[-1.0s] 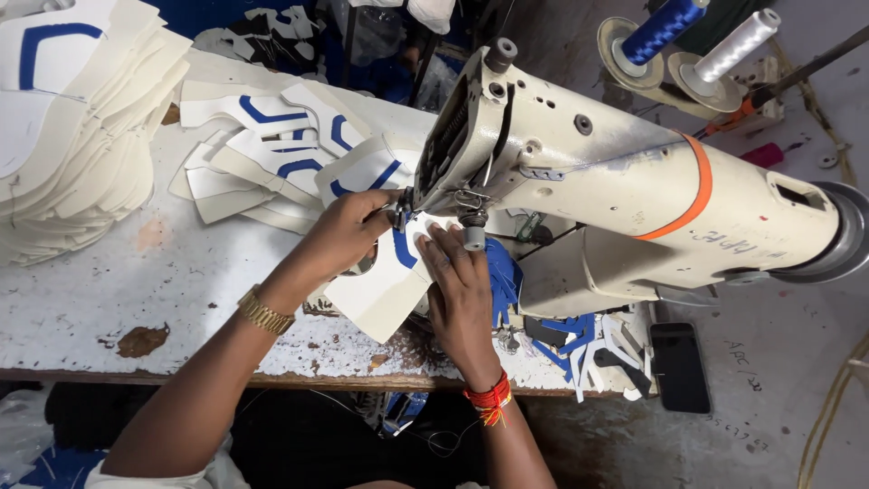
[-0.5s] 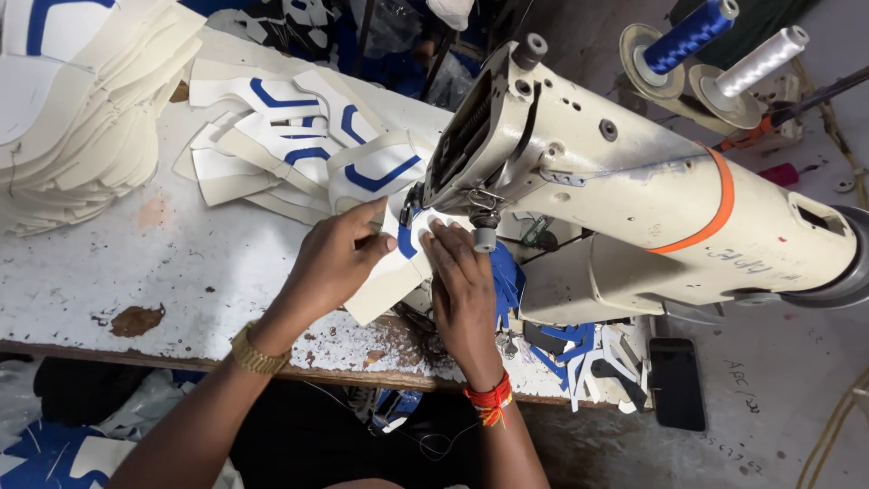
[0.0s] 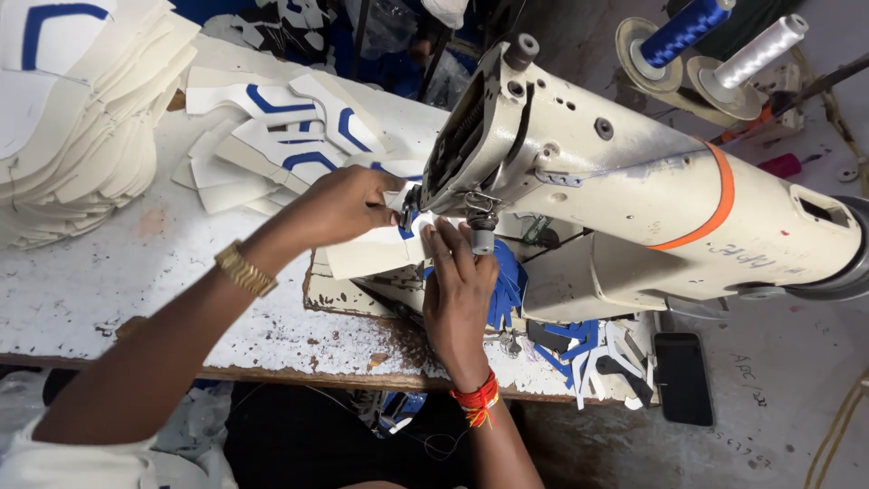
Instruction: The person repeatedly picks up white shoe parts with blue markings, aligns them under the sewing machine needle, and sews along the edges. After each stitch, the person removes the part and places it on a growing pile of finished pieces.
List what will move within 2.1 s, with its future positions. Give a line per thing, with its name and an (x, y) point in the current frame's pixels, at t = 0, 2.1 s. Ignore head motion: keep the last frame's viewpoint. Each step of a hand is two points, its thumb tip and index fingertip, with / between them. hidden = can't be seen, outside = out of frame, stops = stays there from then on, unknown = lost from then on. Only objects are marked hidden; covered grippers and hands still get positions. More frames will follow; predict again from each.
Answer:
white shoe part with blue marking: (384, 242) (114, 150)
left hand: (402, 220)/(399, 186) (191, 224)/(100, 167)
right hand: (438, 274)/(427, 227) (390, 344)/(399, 305)

